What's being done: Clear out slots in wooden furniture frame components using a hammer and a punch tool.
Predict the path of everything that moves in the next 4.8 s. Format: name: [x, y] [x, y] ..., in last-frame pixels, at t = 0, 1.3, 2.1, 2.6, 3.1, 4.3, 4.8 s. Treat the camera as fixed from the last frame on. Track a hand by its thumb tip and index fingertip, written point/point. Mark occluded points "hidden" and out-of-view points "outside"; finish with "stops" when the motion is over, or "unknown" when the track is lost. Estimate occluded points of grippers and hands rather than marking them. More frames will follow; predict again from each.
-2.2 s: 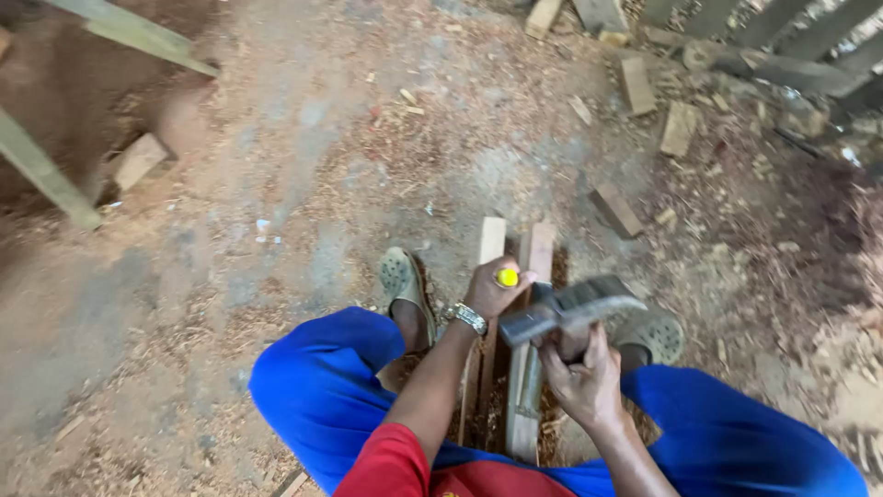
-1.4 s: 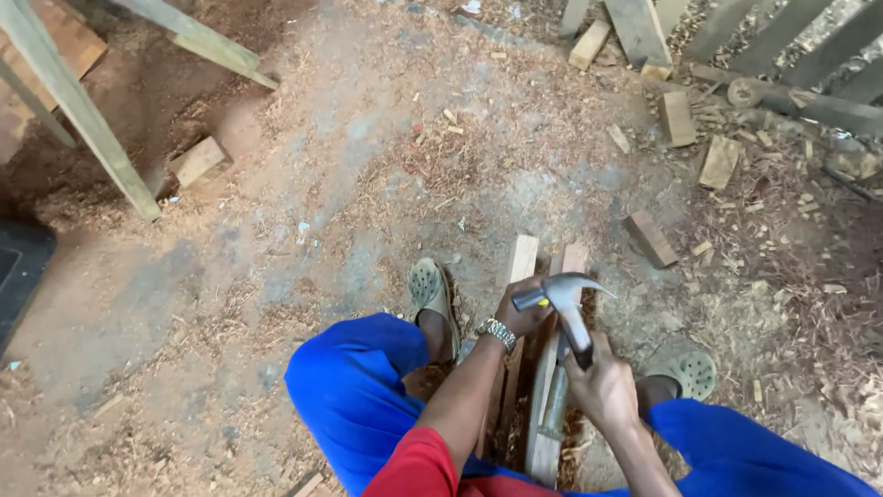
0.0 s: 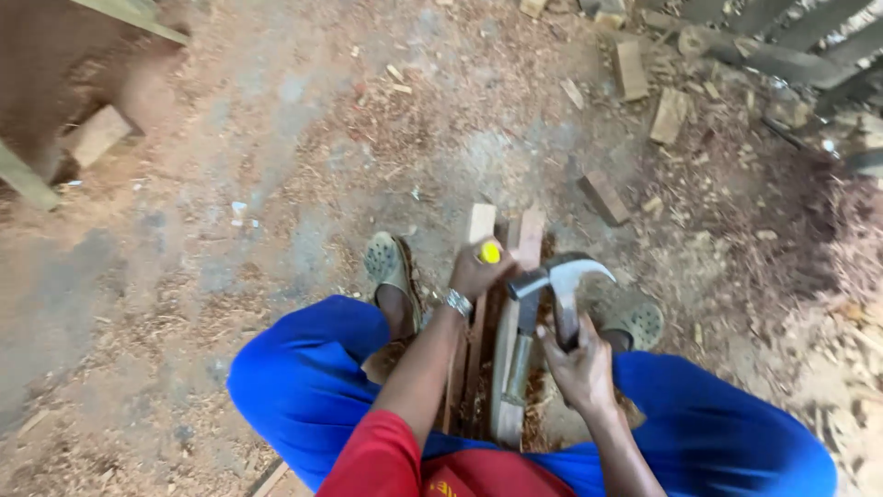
steel claw hammer: [566, 311] [584, 325] [570, 330] [615, 346] [532, 333] [594, 340] [622, 342]
yellow-handled punch tool: [488, 257] [482, 259] [539, 313] [591, 337] [481, 325] [472, 308] [473, 281]
left hand: [513, 255]/[504, 259] [509, 252]/[495, 267] [513, 316]/[518, 313] [409, 275]/[401, 264] [499, 343]/[499, 326] [491, 314]/[488, 309] [503, 276]/[499, 263]
right hand: [542, 332]/[559, 329] [557, 343]/[571, 334] [542, 346]/[552, 328] [577, 355]/[588, 347] [506, 365]/[515, 337] [569, 354]/[587, 350] [586, 354]/[596, 347]

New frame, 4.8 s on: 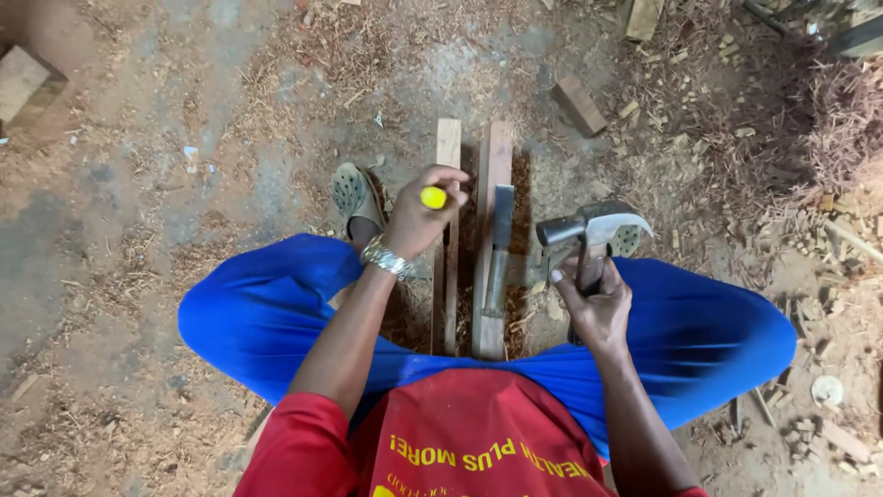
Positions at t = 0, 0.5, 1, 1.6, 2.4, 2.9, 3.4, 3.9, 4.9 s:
steel claw hammer: [593, 258] [587, 261] [587, 263] [571, 254] [581, 251] [571, 259] [523, 259] [508, 262] [552, 243]
yellow-handled punch tool: [435, 203] [414, 187] [456, 162] [429, 182] [368, 218] [374, 224] [384, 222] [416, 240] hidden
left hand: [468, 195]/[463, 181] [441, 167]/[436, 173] [484, 165]/[473, 166] [458, 164]/[447, 179] [363, 201]/[349, 201] [381, 217]/[357, 195] [394, 230]/[370, 208] [426, 250]/[407, 228] [508, 268]/[528, 231]
right hand: [557, 273]/[567, 264] [552, 276]/[562, 268] [553, 277]/[564, 270] [544, 271]/[556, 264] [556, 268]/[562, 258] [541, 279]/[559, 276] [509, 286]/[524, 278] [495, 287]/[515, 284] [528, 250]/[528, 252]

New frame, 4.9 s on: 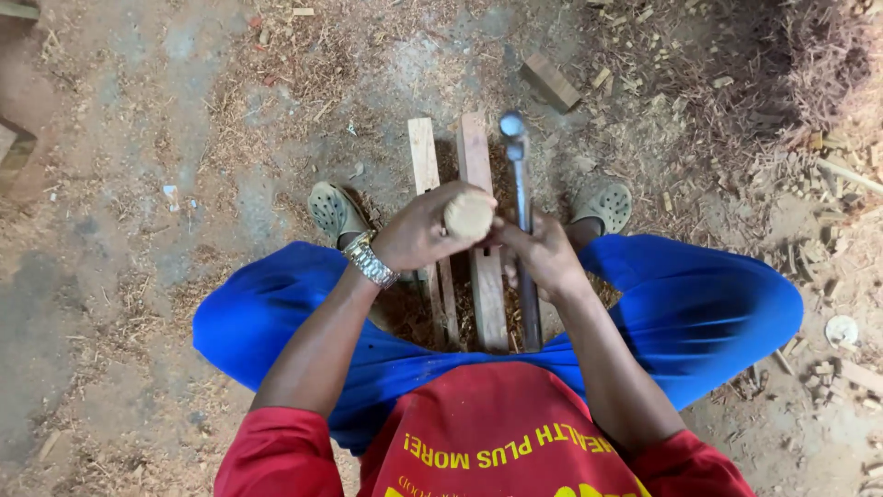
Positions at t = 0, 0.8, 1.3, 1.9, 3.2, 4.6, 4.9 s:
steel claw hammer: [523, 214] [529, 239] [508, 240] [466, 236] [456, 227] [499, 253] [522, 246]
wooden-handled chisel: [469, 221] [446, 210] [440, 217] [422, 230] [429, 219] [444, 203] [435, 204]
left hand: [479, 245]/[492, 205] [473, 231]/[470, 204] [467, 240]/[455, 204] [459, 242]/[459, 220] [451, 229]/[448, 206] [461, 208]/[456, 192] [463, 213]/[451, 206]
right hand: [500, 225]/[503, 227] [507, 266]/[528, 261] [497, 272]/[516, 257] [501, 279]/[505, 256] [476, 259]/[488, 223] [495, 286]/[515, 270] [511, 277]/[535, 264]

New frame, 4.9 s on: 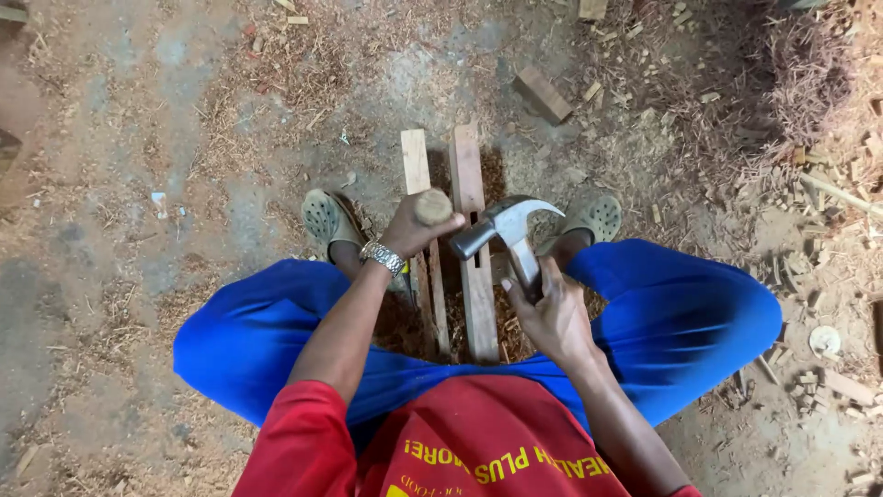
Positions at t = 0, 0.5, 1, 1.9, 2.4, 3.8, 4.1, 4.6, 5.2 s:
steel claw hammer: [520, 253] [521, 247] [521, 247] [462, 236] [457, 237] [508, 246] [516, 243] [529, 248] [469, 252]
wooden-handled chisel: [432, 211] [442, 212] [441, 217] [422, 229] [417, 234] [455, 257] [441, 213] [428, 228] [426, 220]
left hand: [460, 220]/[449, 213] [470, 217]/[462, 200] [466, 227]/[458, 201] [453, 228]/[454, 210] [450, 234]/[453, 200] [477, 259]/[474, 235] [469, 227]/[462, 207] [452, 244]/[430, 208] [452, 247]/[449, 223]
right hand: [509, 283]/[532, 270] [509, 276]/[532, 252] [509, 272]/[533, 252] [488, 269]/[498, 248] [483, 272]/[493, 241] [499, 277]/[521, 258] [506, 273]/[530, 249] [509, 276]/[536, 253] [486, 292]/[504, 265]

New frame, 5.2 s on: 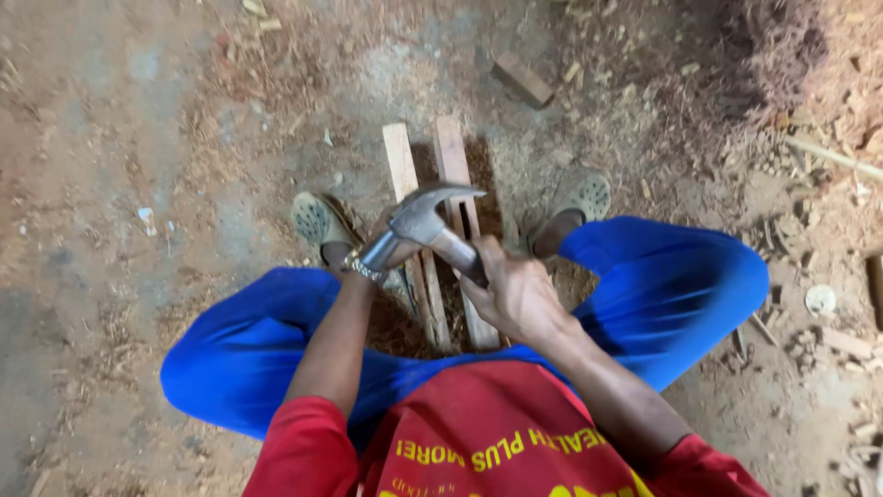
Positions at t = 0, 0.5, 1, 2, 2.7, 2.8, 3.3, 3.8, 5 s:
steel claw hammer: [447, 243] [458, 245] [488, 229] [519, 221] [459, 205] [454, 207] [446, 210] [437, 215] [447, 214]
wooden-handled chisel: [407, 214] [405, 207] [433, 224] [422, 178] [412, 197] [413, 200] [410, 205] stops
left hand: [435, 240]/[430, 215] [433, 212]/[426, 207] [459, 239]/[449, 213] [448, 194]/[423, 159] [441, 205]/[436, 179] [439, 208]/[436, 179] [437, 209]/[433, 180] [437, 207]/[434, 172] [434, 214]/[428, 189]
right hand: [468, 283]/[483, 254] [474, 280]/[487, 257] [477, 267]/[492, 239] [500, 257]/[521, 221] [467, 245]/[480, 202] [465, 245]/[475, 206] [464, 251]/[470, 192] [456, 260]/[463, 197] [463, 255]/[471, 193]

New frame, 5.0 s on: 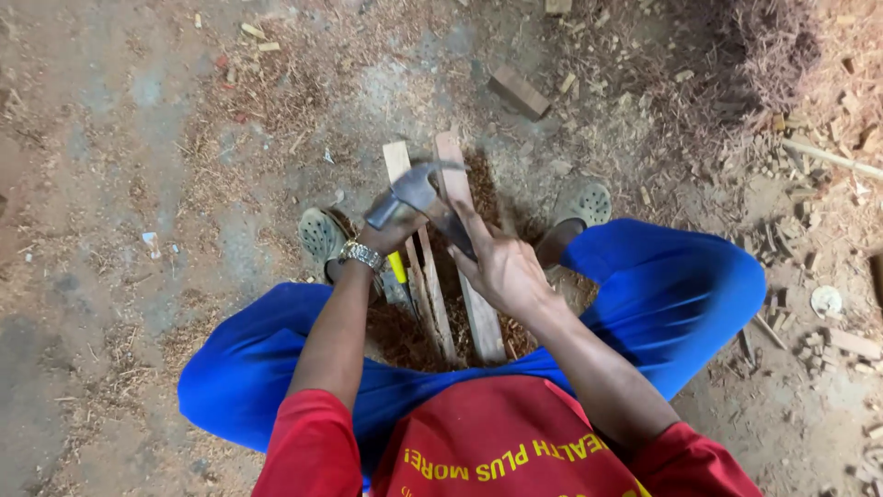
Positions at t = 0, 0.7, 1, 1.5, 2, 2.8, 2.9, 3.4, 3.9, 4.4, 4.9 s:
steel claw hammer: [440, 215] [457, 222] [448, 229] [458, 226] [474, 216] [447, 223] [436, 231] [446, 232] [443, 225] [444, 225] [455, 224]
wooden-handled chisel: [402, 214] [404, 202] [415, 245] [399, 187] [413, 215] [402, 209] [406, 227] [407, 213] [404, 212] [410, 216] [397, 169]
left hand: [429, 217]/[422, 194] [430, 216]/[423, 195] [440, 248]/[435, 222] [433, 203]/[424, 187] [444, 217]/[436, 200] [435, 214]/[440, 189] [434, 223]/[435, 202] [432, 227]/[424, 209] [432, 225]/[426, 194] [433, 225]/[428, 198] [424, 174]/[418, 172]
right hand: [458, 256]/[463, 194] [455, 251]/[476, 202] [456, 259]/[464, 214] [461, 263]/[474, 217] [468, 255]/[483, 206] [453, 256]/[461, 211] [457, 261]/[461, 221] [455, 263]/[471, 231] [454, 253]/[465, 218] [459, 258]/[469, 226] [457, 260]/[471, 234]

